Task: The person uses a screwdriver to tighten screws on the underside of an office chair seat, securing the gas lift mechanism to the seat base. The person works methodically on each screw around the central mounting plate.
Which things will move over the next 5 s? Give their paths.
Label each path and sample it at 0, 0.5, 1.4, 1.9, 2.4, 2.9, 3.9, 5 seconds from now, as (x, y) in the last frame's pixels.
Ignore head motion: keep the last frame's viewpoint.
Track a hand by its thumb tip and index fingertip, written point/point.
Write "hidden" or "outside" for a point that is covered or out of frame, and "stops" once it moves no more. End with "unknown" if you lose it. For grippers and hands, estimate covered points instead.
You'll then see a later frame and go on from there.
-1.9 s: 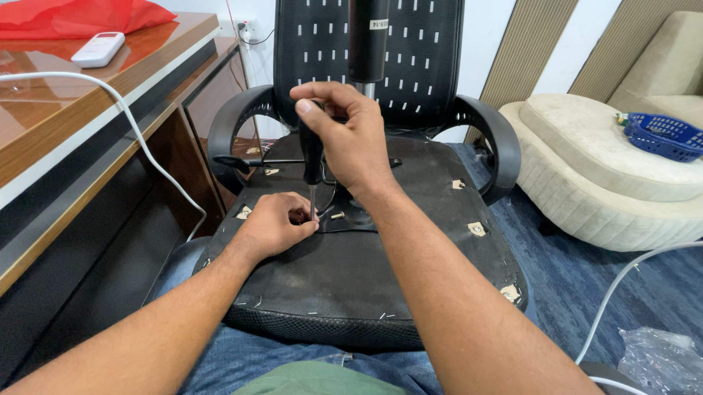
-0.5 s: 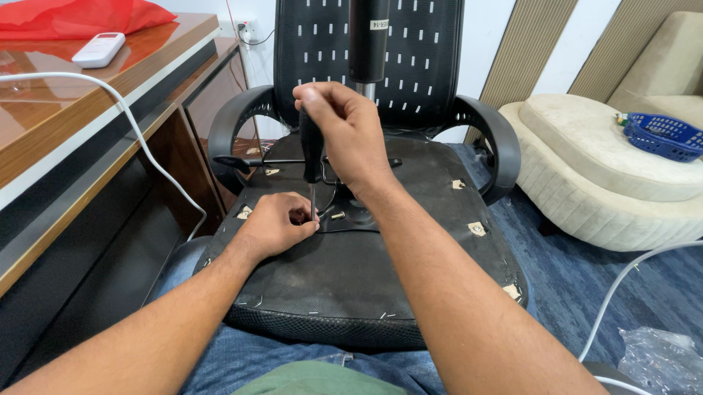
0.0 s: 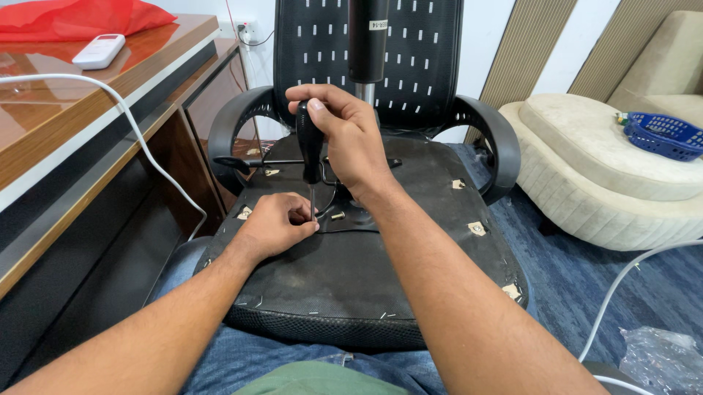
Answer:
black-handled screwdriver: (311, 162) (311, 162) (310, 161) (311, 162) (309, 162) (312, 161) (310, 163) (328, 162)
right hand: (310, 102)/(289, 94) (303, 107)/(291, 89) (298, 106)/(292, 93) (302, 116)/(289, 90) (300, 105)/(287, 93) (305, 105)/(289, 88) (304, 105)/(286, 97) (311, 118)/(311, 90)

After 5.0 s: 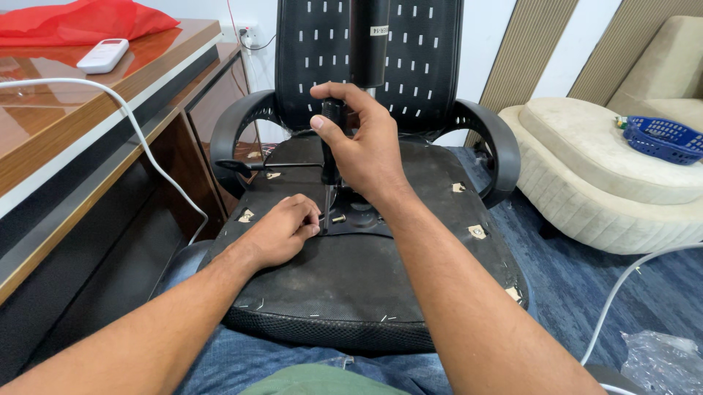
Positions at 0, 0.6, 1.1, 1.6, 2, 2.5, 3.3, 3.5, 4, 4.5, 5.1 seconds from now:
black-handled screwdriver: (331, 165) (333, 168) (366, 154) (415, 151) (415, 155) (409, 148) (412, 189) (404, 198) (293, 199) (256, 221) (254, 234)
black chair seat with gas lift: (360, 230) (360, 230) (360, 230) (360, 230) (360, 231) (370, 242) (356, 244) (358, 247) (372, 234) (369, 233) (372, 241)
small metal screw: (321, 225) (321, 228) (333, 208) (284, 177) hidden hidden hidden hidden hidden hidden hidden
left hand: (315, 227)/(311, 227) (321, 234)/(313, 228) (327, 210)/(316, 209) (285, 192)/(286, 182) (242, 199)/(259, 222) (248, 215)/(257, 231) (236, 233)/(254, 245) (235, 237)/(252, 252) (250, 245)/(268, 259) (255, 247)/(269, 251) (250, 248)/(255, 249)
right hand: (314, 122)/(313, 94) (319, 128)/(318, 103) (359, 106)/(362, 83) (413, 97)/(426, 70) (421, 102)/(426, 85) (408, 111)/(415, 118) (425, 137)/(432, 141) (413, 140)/(412, 150) (282, 142)/(295, 157) (243, 167)/(248, 150) (244, 178)/(247, 169)

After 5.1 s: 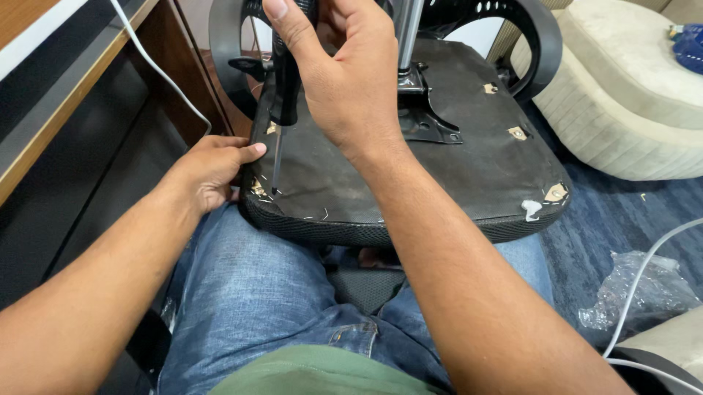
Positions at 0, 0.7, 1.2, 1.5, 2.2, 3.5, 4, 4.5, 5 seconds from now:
black-handled screwdriver: (285, 99) (259, 101) (247, 99) (253, 100) (235, 95) (256, 93) (261, 90) (252, 93) (264, 93)
left hand: (260, 144)/(264, 149) (259, 152)/(265, 150) (254, 153)/(258, 146) (263, 165)/(252, 150) (257, 171)/(254, 152) (241, 164)/(258, 144) (264, 189)/(272, 172) stops
right hand: (276, 8)/(276, 3) (228, 9)/(243, 6) outside/(221, 4) (210, 13)/(230, 14) (191, 43)/(214, 47) (235, 25)/outside (264, 18)/outside (194, 14)/outside (249, 24)/outside

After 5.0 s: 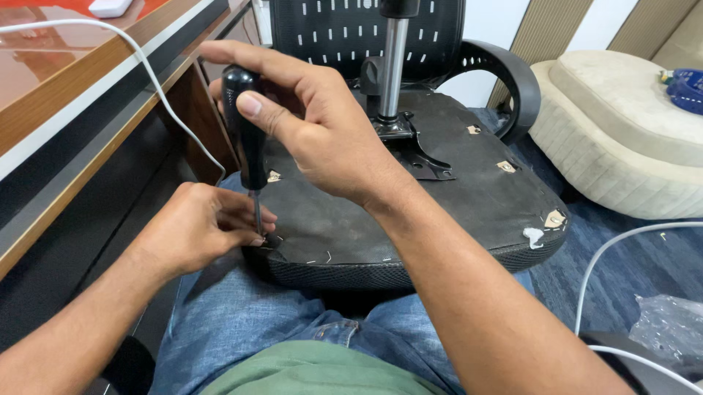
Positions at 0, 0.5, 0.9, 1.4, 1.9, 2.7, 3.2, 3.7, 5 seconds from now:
left hand: (258, 239)/(267, 220) (265, 237)/(272, 216) (263, 237)/(271, 218) (267, 240)/(274, 221) (274, 234)/(286, 223) (275, 218)/(284, 206) (275, 222)/(272, 211) (270, 216)/(277, 195) (268, 209)/(262, 194)
right hand: (236, 105)/(207, 48) (211, 98)/(211, 59) (229, 86)/(238, 57) (233, 61)/(225, 43) (270, 67)/(239, 54) (238, 78)/(224, 51) (208, 107)/(226, 61) (218, 92)/(230, 41) (208, 112)/(223, 80)

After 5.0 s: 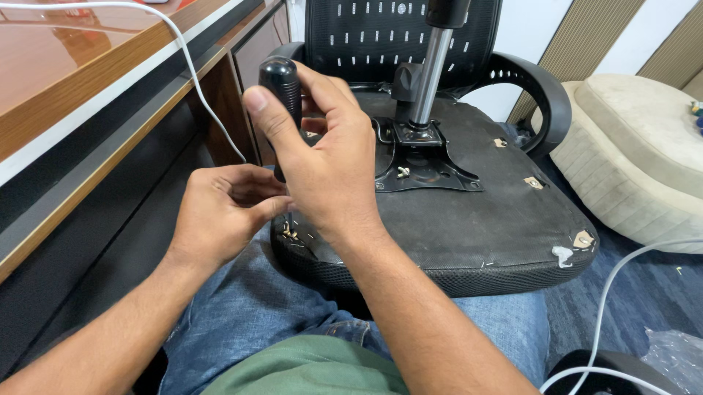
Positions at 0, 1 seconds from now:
right hand: (252, 100)/(267, 70) (294, 83)/(289, 85)

